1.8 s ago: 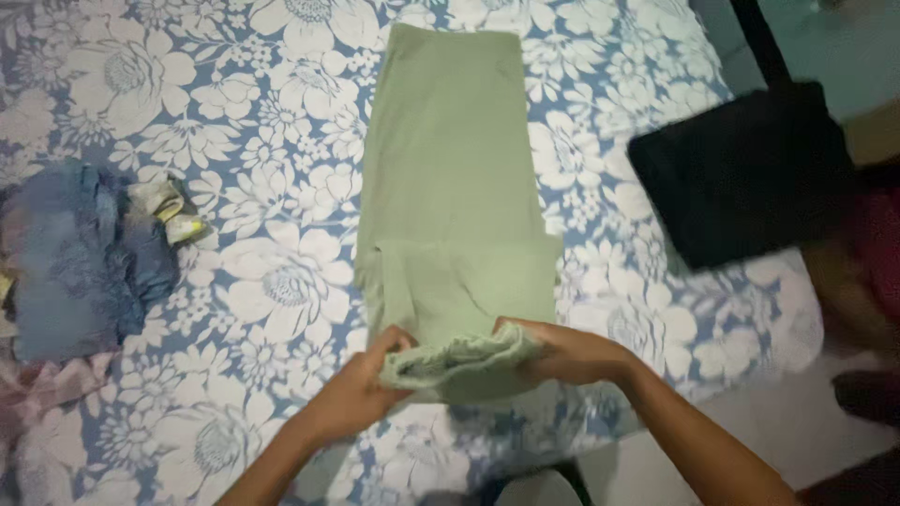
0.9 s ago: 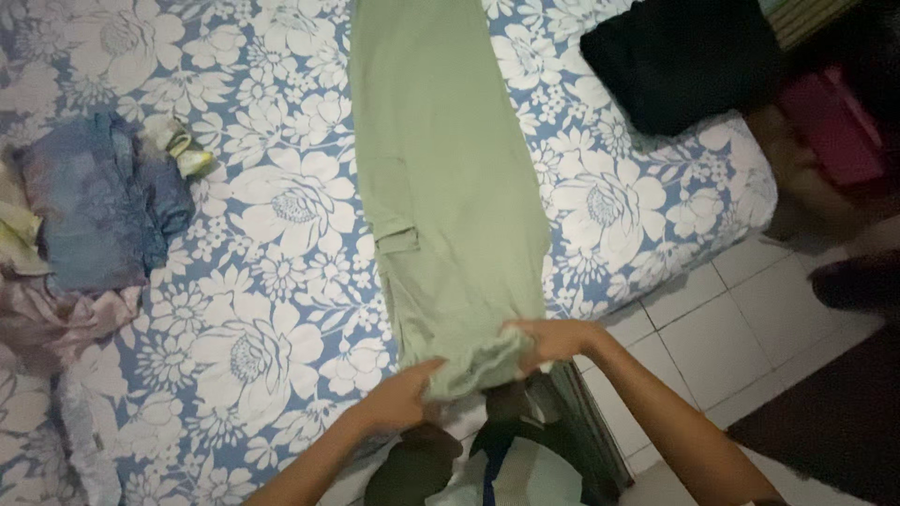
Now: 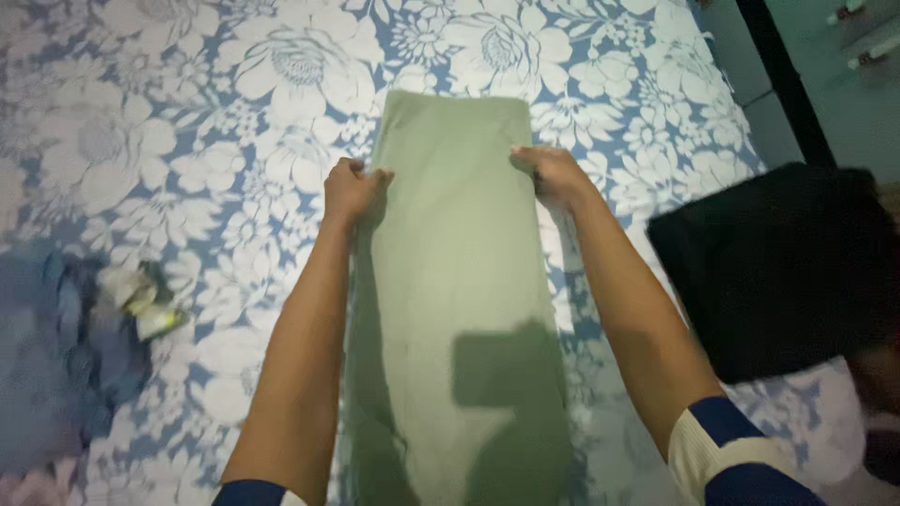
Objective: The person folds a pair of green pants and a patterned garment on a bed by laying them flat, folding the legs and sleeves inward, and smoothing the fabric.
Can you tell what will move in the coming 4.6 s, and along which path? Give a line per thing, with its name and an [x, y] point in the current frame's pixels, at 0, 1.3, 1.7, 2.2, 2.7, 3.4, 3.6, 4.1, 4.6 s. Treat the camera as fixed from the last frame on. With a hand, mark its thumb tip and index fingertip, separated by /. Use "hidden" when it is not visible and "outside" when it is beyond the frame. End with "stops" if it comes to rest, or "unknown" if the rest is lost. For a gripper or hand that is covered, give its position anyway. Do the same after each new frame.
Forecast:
green pants: [457, 316] [449, 374] [446, 415] [456, 399] [438, 409] [446, 412] [453, 406] [444, 371] [437, 280]
left hand: [387, 171]/[360, 166] [347, 322]/[367, 298] [373, 418]/[370, 388] [370, 258]/[366, 259] [382, 374]/[374, 328] [405, 324]/[377, 282] [402, 300]/[391, 259] [358, 229]/[359, 220] [316, 85]/[322, 73]
right hand: [521, 152]/[514, 157] [540, 329]/[524, 316] [518, 397]/[517, 382] [543, 241]/[549, 249] [512, 323]/[531, 309] [507, 320]/[527, 288] [526, 280]/[563, 239] [522, 234]/[525, 221] [574, 91]/[575, 72]

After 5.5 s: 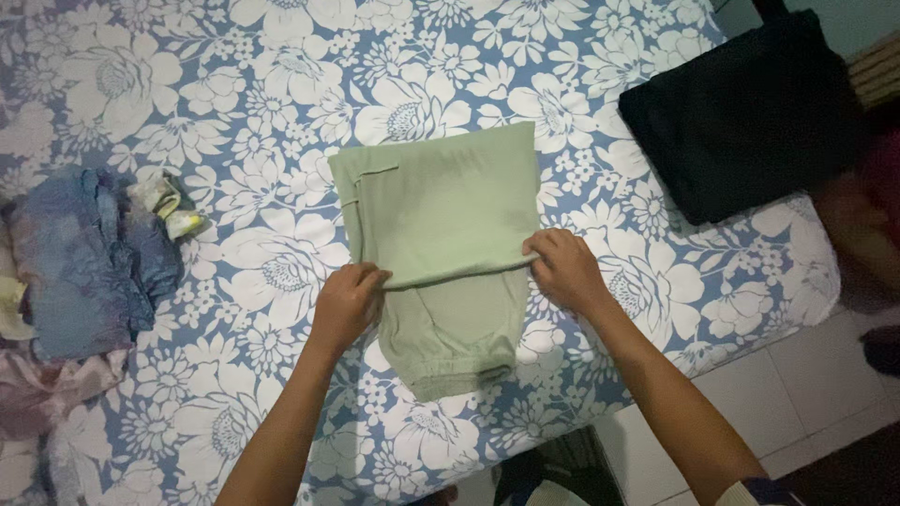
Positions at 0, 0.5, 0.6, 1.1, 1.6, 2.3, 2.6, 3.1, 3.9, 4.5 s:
green pants: [440, 253] [443, 261] [436, 259] [441, 255] [431, 212] [431, 209] [438, 207] [437, 210] [757, 92] [784, 98]
left hand: [379, 291]/[384, 275] [423, 202]/[407, 161] [417, 200]/[398, 153] [435, 264]/[442, 239] [370, 231]/[375, 236] [363, 214]/[349, 208] [431, 244]/[412, 216] [394, 211]/[330, 206] [739, 130]/[668, 118] [851, 117]/[833, 56]
right hand: [538, 261]/[529, 247] [470, 179]/[475, 141] [469, 171]/[485, 132] [477, 376]/[449, 348] [468, 218]/[473, 199] [492, 194]/[501, 200] [462, 236]/[464, 202] [478, 207]/[528, 191] [859, 64]/[891, 28] [895, 36]/outside

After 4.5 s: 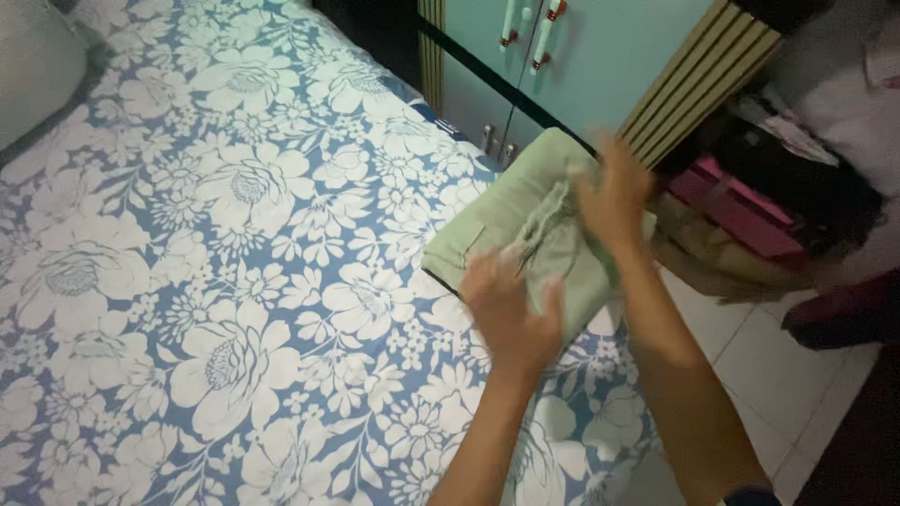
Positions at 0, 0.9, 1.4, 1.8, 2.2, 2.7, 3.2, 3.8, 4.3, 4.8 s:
green pants: [532, 232] [535, 259] [529, 299] stops
left hand: [555, 273]/[508, 236] [470, 244]/[432, 208] outside outside outside outside outside outside outside unknown
right hand: [579, 172]/[605, 123] [528, 196]/[542, 154] [74, 473]/[74, 420] outside outside outside outside outside outside unknown

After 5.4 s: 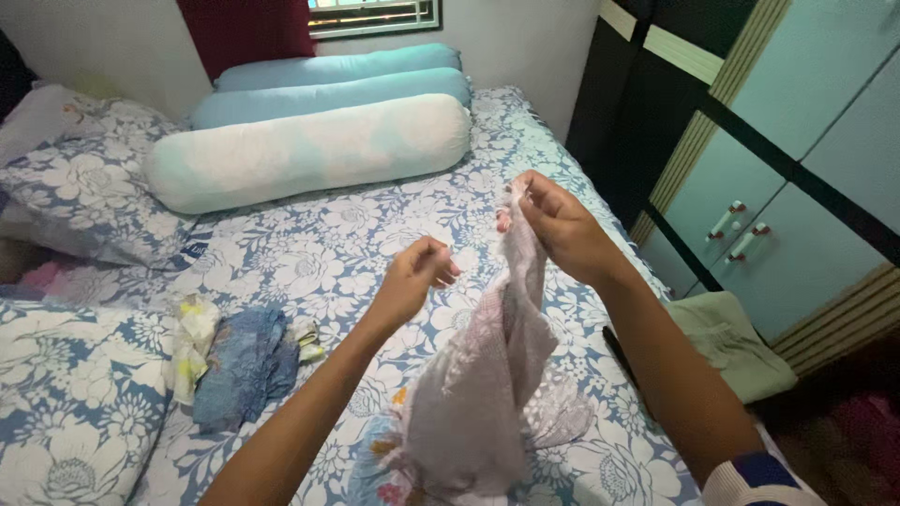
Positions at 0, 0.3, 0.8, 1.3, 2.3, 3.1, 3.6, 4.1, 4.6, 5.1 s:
pink and blue patterned garment: [478, 379] [485, 387] [469, 377] [424, 377] [443, 387] [435, 402] [444, 412] [453, 346] [452, 356] [452, 360]
left hand: [459, 257]/[456, 256] [470, 303]/[474, 287] [355, 328]/[345, 308] [438, 288]/[447, 295] [389, 326]/[410, 307] [420, 303]/[423, 319] [452, 338]/[458, 330] [452, 310]/[438, 286] [469, 314]/[443, 283] [430, 274]/[434, 288]
right hand: [521, 198]/[505, 200] [531, 205]/[519, 221] [593, 189]/[610, 194] [455, 334]/[438, 325] [444, 318]/[446, 299] [448, 359]/[436, 355] [431, 340]/[430, 331] [427, 314]/[434, 303] [414, 318]/[429, 300] [454, 301]/[446, 293]

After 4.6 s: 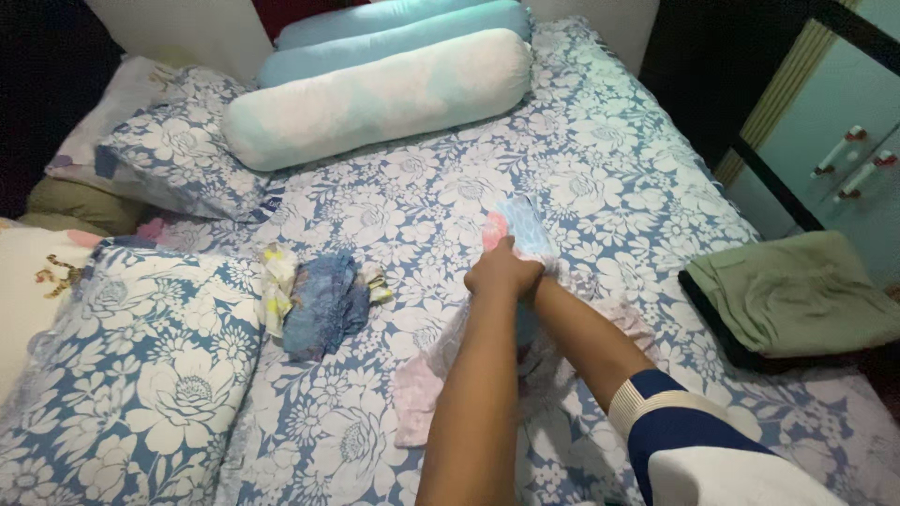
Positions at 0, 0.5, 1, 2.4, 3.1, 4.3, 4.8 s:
pink and blue patterned garment: [517, 309] [518, 312] [532, 337] [444, 274] [460, 306] [349, 384] [437, 378]
left hand: [536, 266]/[508, 237] [496, 226]/[499, 240] [518, 295]/[532, 301] [293, 184]/[328, 157] [313, 252]/[343, 252] [290, 245]/[279, 231] [330, 278]/[321, 269]
right hand: [478, 272]/[492, 255] [519, 255]/[510, 247] [490, 332]/[495, 315] [537, 225]/[535, 223] [584, 245]/[573, 249] [498, 302]/[497, 312] [520, 336]/[529, 345]

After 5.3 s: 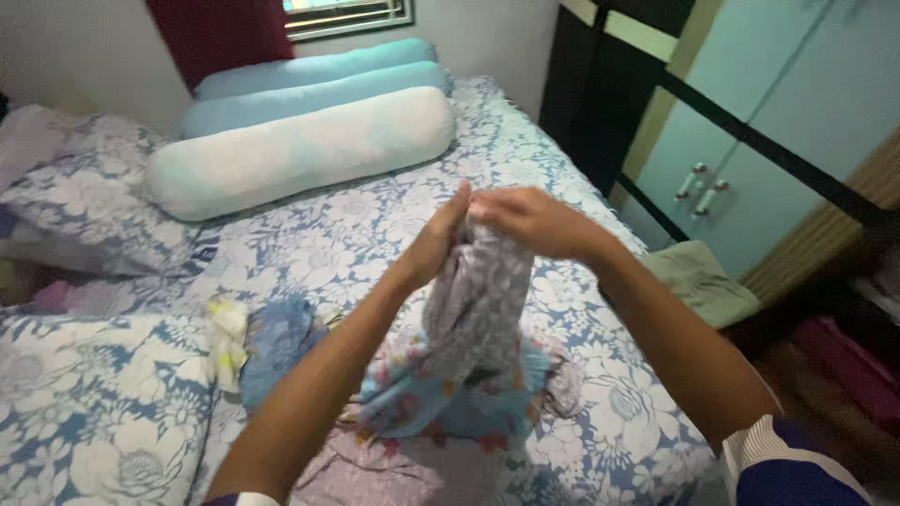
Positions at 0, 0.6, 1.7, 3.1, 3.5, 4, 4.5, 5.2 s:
pink and blue patterned garment: [457, 358] [489, 355] [499, 400] [439, 289] [442, 298] [452, 286] [462, 296] [495, 267]
left hand: [464, 189]/[508, 209] [445, 228]/[441, 214] [432, 312]/[434, 302] [398, 349]/[406, 328] [402, 343]/[406, 311] [384, 316]/[377, 285] [430, 286]/[439, 307] [456, 337]/[451, 332]
right hand: [479, 211]/[473, 223] [587, 272]/[602, 272] [613, 407]/[626, 395] [423, 377]/[431, 337] [451, 346]/[452, 346] [518, 293]/[529, 275] [481, 284]/[456, 288] [537, 235]/[504, 233]

